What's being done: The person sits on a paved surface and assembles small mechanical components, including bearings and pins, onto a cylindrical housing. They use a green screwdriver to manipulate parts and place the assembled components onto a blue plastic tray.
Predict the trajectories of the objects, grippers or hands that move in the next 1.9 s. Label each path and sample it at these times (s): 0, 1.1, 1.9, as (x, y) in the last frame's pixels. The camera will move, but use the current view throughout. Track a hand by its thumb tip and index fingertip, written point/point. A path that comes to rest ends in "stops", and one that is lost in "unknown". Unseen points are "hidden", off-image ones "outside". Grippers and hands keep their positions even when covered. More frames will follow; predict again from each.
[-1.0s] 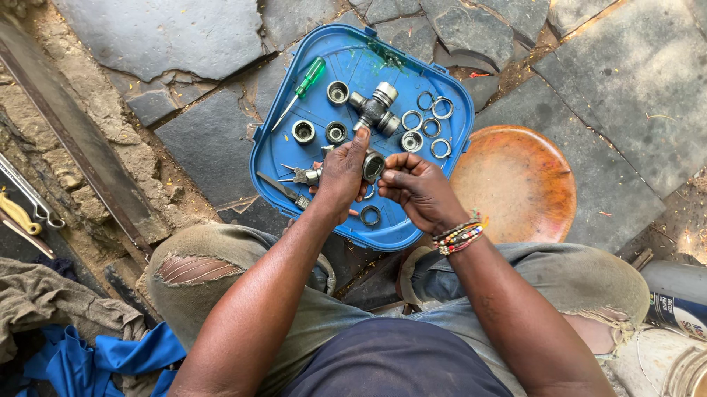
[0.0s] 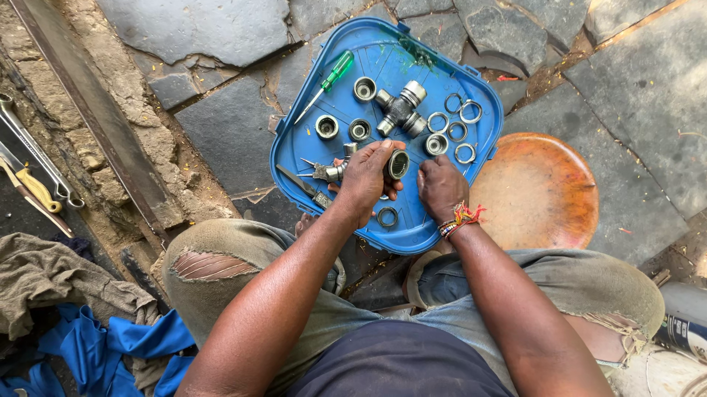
right hand: (418, 172)/(421, 171) (413, 165)/(410, 161) (410, 164)/(415, 161)

